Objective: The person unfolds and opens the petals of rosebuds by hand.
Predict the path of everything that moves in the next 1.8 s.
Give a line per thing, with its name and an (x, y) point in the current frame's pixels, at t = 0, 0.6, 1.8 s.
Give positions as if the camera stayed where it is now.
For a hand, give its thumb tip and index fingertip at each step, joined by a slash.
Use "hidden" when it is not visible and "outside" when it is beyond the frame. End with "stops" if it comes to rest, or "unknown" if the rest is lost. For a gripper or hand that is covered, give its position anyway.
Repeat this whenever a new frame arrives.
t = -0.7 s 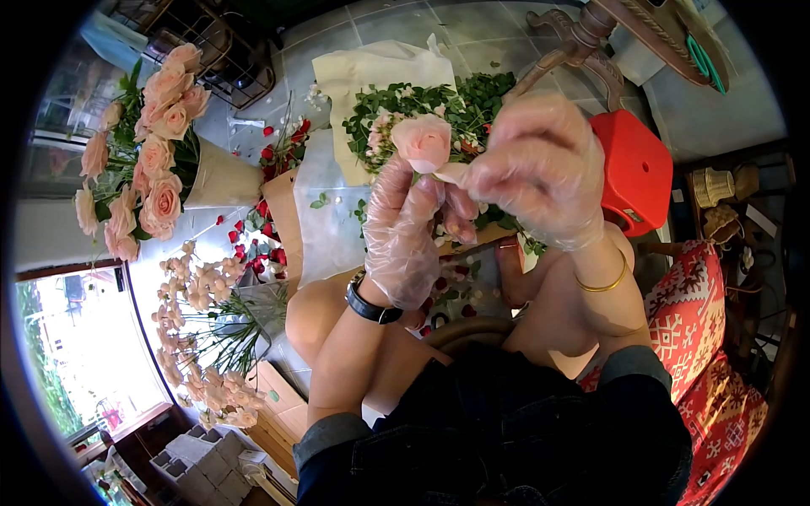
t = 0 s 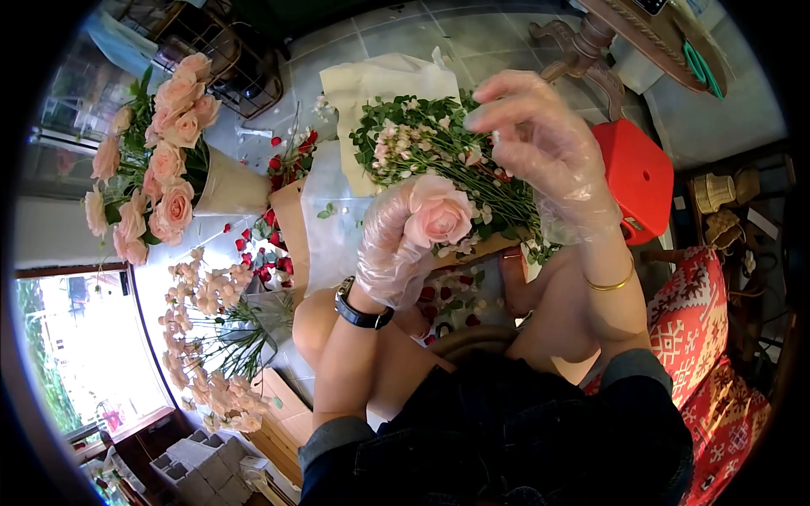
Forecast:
pale pink rose: (438, 211) (487, 220) (482, 217)
left hand: (434, 239)/(450, 197) (457, 230)/(467, 210) (463, 213)/(461, 215)
right hand: (506, 152)/(498, 133) (487, 195)/(475, 173) (489, 178)/(491, 170)

